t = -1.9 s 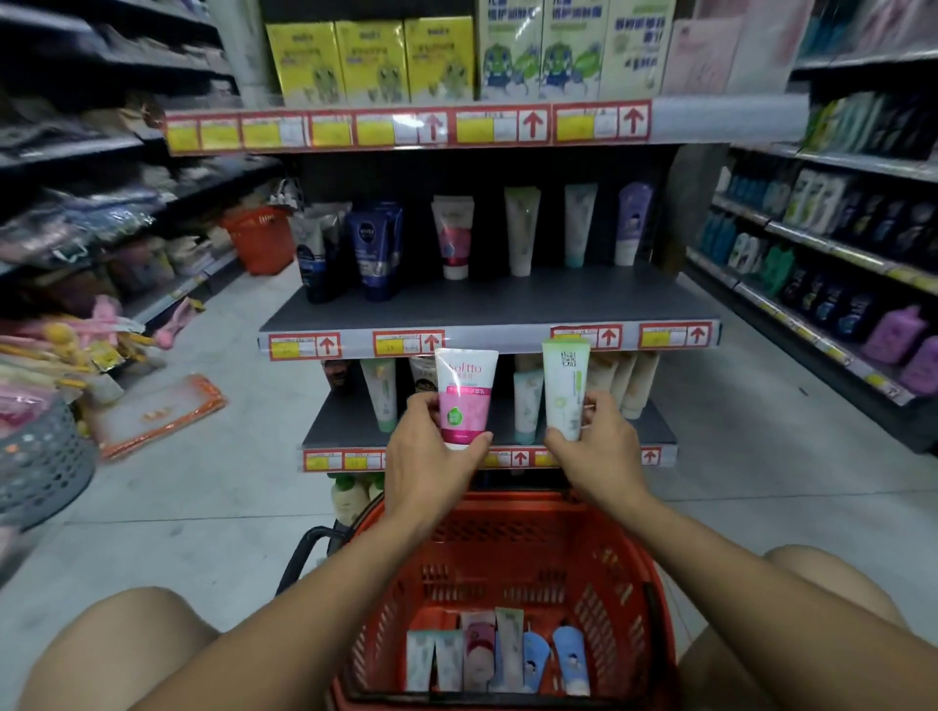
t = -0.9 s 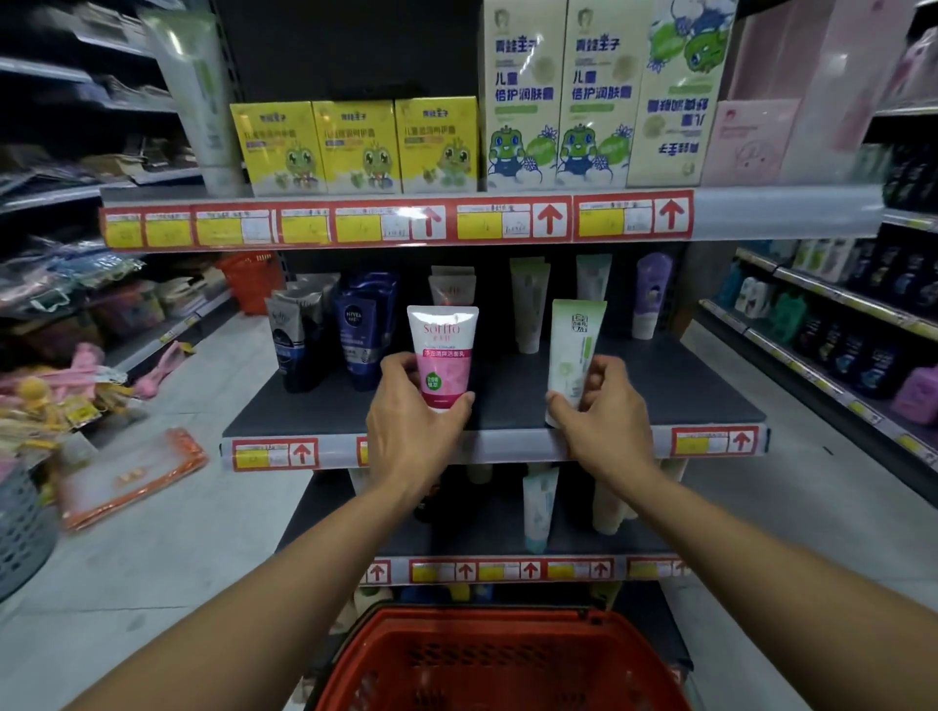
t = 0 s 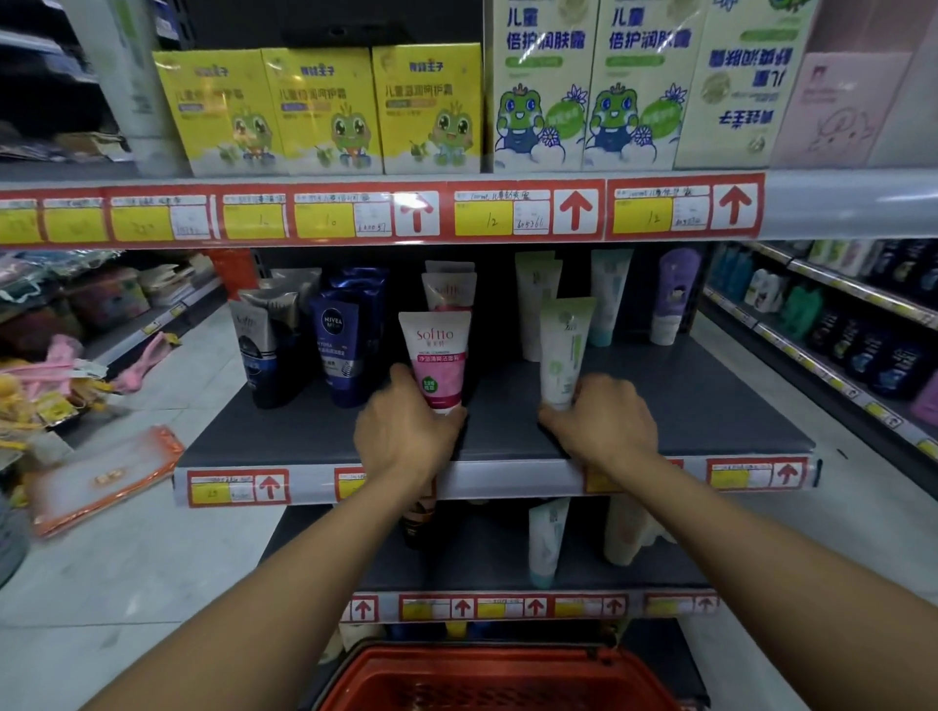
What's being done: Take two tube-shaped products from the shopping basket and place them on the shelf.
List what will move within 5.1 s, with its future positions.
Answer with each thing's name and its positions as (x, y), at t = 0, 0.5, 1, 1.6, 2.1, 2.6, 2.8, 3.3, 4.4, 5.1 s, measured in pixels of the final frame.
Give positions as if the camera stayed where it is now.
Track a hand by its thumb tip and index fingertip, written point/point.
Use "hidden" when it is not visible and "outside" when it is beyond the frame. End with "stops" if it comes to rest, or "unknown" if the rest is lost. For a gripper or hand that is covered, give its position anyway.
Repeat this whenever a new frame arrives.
pink and white Softto tube: (437, 358) (445, 330) (449, 323) stops
light green and white tube: (563, 352) (555, 325) (552, 318) (550, 316) (550, 315) (539, 308) stops
left hand: (465, 403)/(416, 390) (466, 371)/(420, 353) (475, 367)/(433, 361) (471, 366)/(438, 365) (472, 365)/(437, 365) (476, 391)/(441, 386) (454, 405)/(449, 399) (455, 477)/(457, 468) outside outside
right hand: (543, 406)/(571, 409) (534, 377)/(558, 378) (528, 366)/(559, 365) (531, 364)/(561, 367) (528, 364)/(558, 367) (545, 382)/(560, 371) (544, 407)/(559, 397) (531, 467)/(536, 448) outside outside

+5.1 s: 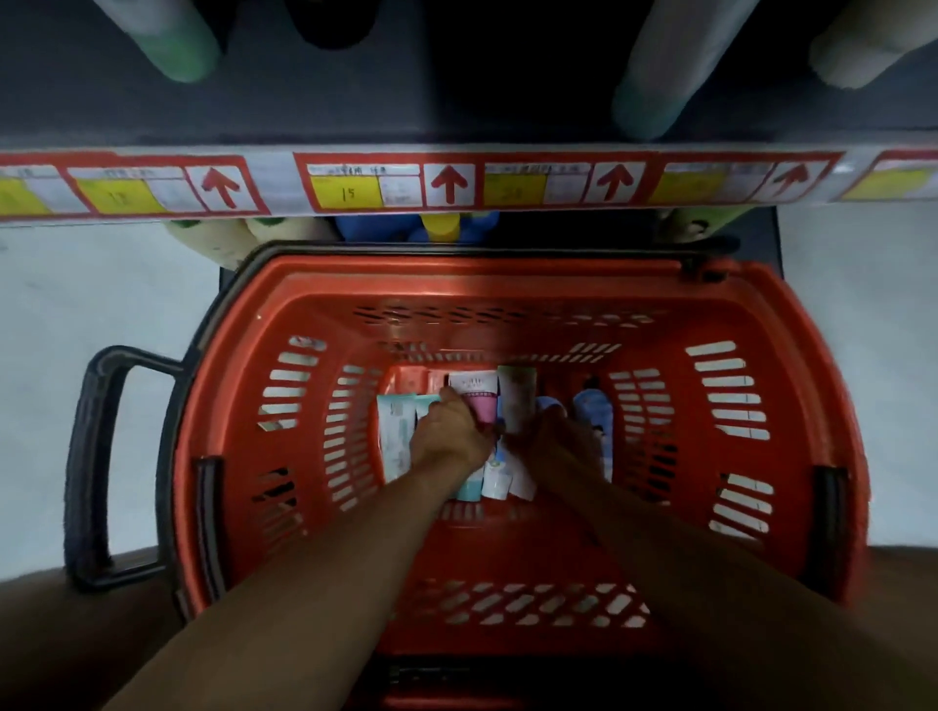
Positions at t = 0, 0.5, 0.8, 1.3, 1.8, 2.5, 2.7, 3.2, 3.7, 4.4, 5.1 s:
pink and white Softto tube: (476, 399) (479, 407) (471, 399) (445, 399) hidden hidden hidden hidden hidden hidden hidden
light green and white tube: (517, 399) (519, 405) (534, 400) (596, 430) hidden hidden hidden hidden hidden hidden hidden
left hand: (504, 421)/(448, 398) (506, 438)/(463, 422) (505, 439)/(450, 418) (495, 444)/(421, 407) (574, 432)/(374, 349) unknown
right hand: (500, 432)/(526, 414) (511, 454)/(534, 419) (527, 447)/(554, 423) (555, 458)/(600, 425) (767, 436)/(905, 348) unknown

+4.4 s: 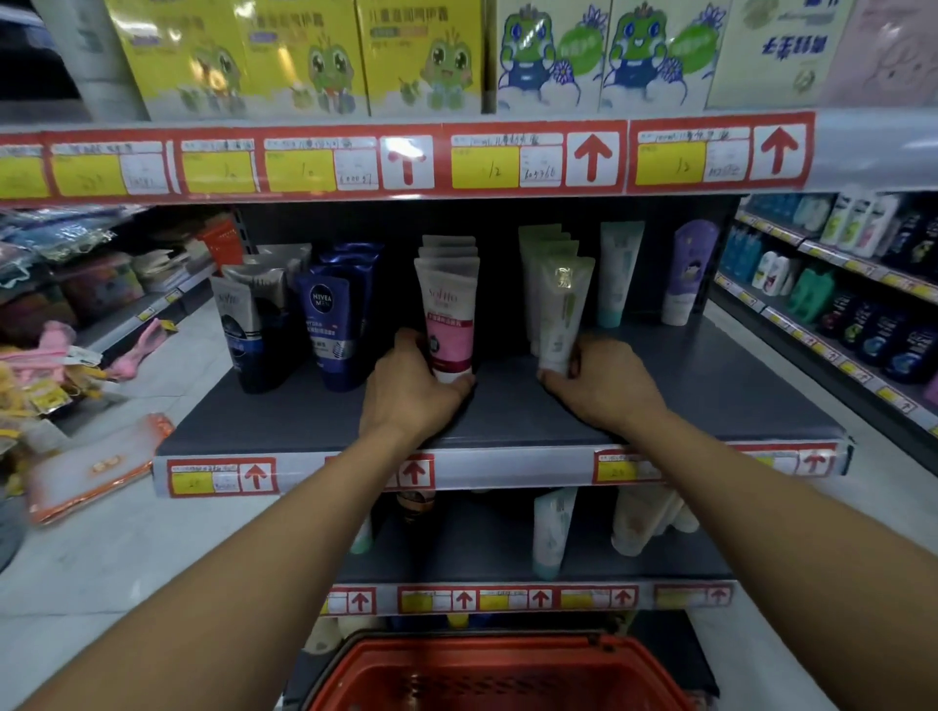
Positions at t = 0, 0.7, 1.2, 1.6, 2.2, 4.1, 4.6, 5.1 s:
left hand: (475, 370)/(429, 347) (475, 369)/(432, 349) (469, 368)/(429, 351) (462, 363)/(417, 336) (425, 415)/(417, 384) outside unknown
right hand: (540, 374)/(570, 373) (540, 370)/(565, 368) (539, 366)/(562, 363) (564, 358)/(585, 357) (589, 405)/(605, 401) unknown

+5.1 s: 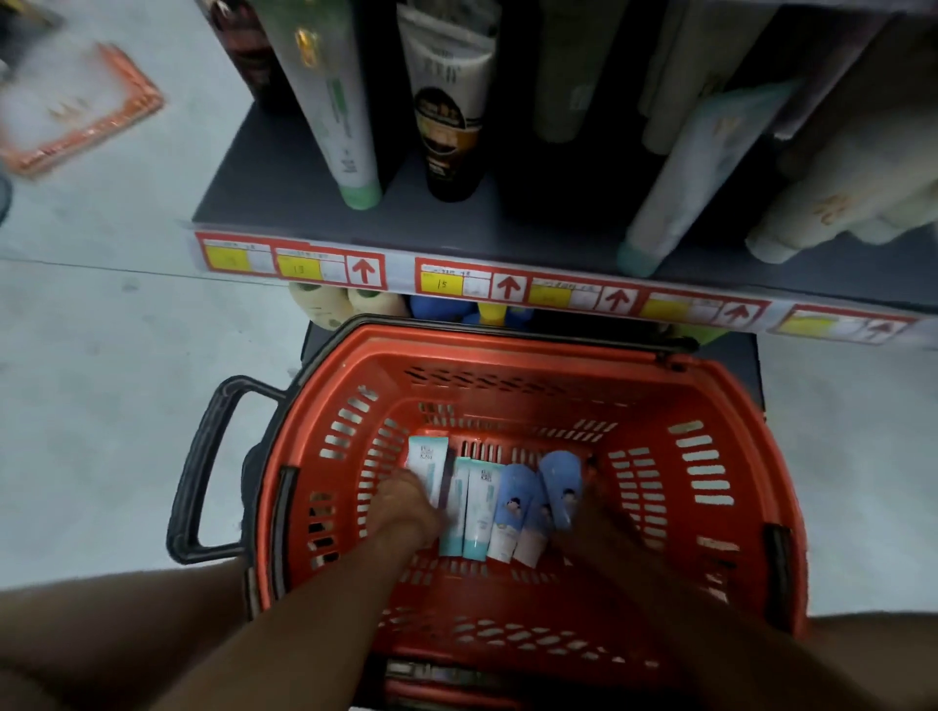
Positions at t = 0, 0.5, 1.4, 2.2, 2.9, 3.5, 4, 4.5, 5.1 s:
teal and white tube: (427, 468) (495, 457) outside hidden hidden outside outside outside outside
blue cartoon tube: (561, 485) (621, 469) outside hidden hidden outside outside outside outside
left hand: (447, 507)/(404, 479) (514, 501)/(462, 459) outside unknown
right hand: (541, 526)/(581, 474) (598, 515)/(638, 477) outside unknown

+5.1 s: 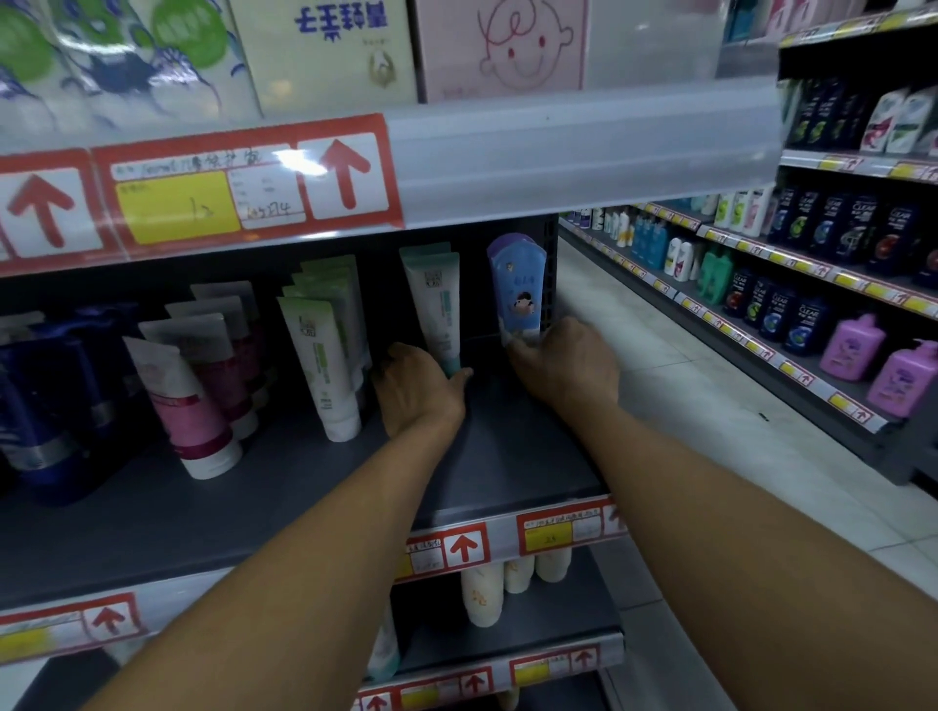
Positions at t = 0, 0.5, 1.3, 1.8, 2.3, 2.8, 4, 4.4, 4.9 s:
blue cartoon tube: outside outside outside outside outside outside outside outside (494, 679)
left hand: (470, 370)/(405, 359) (462, 404)/(439, 385) (112, 662)/(126, 633) outside outside outside outside outside outside
right hand: (512, 332)/(545, 348) (542, 379)/(545, 364) (323, 524)/(336, 480) outside outside outside outside outside outside

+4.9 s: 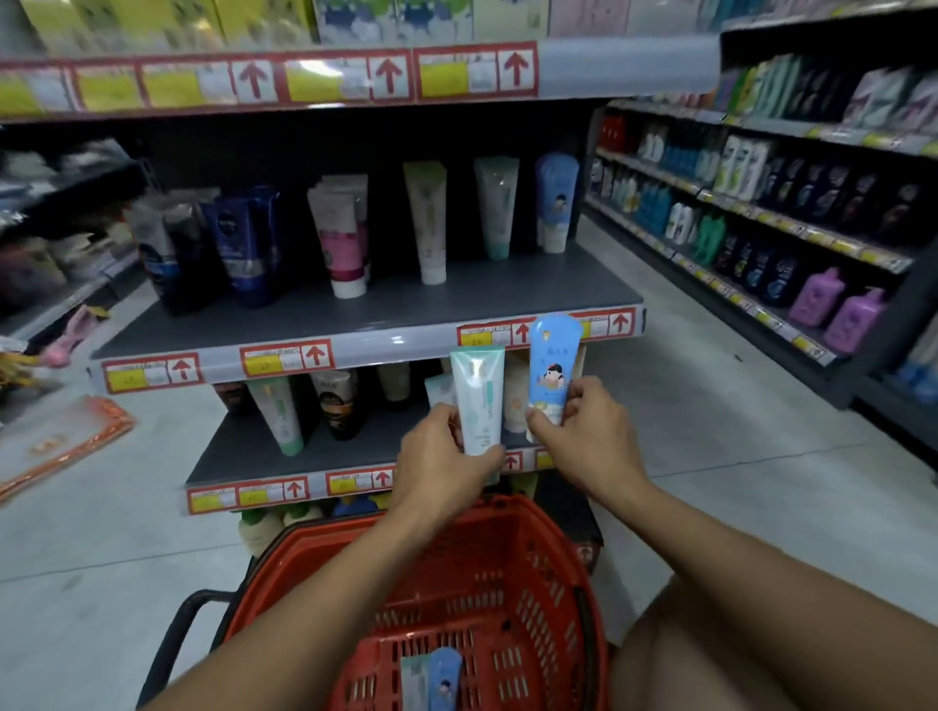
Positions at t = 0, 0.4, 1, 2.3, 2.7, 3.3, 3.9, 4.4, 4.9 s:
teal and white tube: (478, 399) (534, 247) (527, 223) (513, 204) (512, 205) (506, 203) stops
blue cartoon tube: (551, 369) (600, 245) (597, 222) (568, 201) stops
left hand: (504, 446)/(474, 425) (555, 305)/(518, 282) (545, 269)/(509, 252) (532, 247)/(493, 233) (525, 251)/(494, 241) (518, 248)/(485, 239) (517, 248)/(482, 237) (509, 262)/(491, 249) (437, 269)/(429, 246)
right hand: (527, 410)/(557, 397) (572, 295)/(603, 282) (574, 269)/(602, 251) (552, 252)/(578, 253) (556, 248)/(581, 255) (557, 249)/(583, 246) (557, 251)/(585, 249) (563, 256)/(577, 261) (522, 274)/(532, 285)

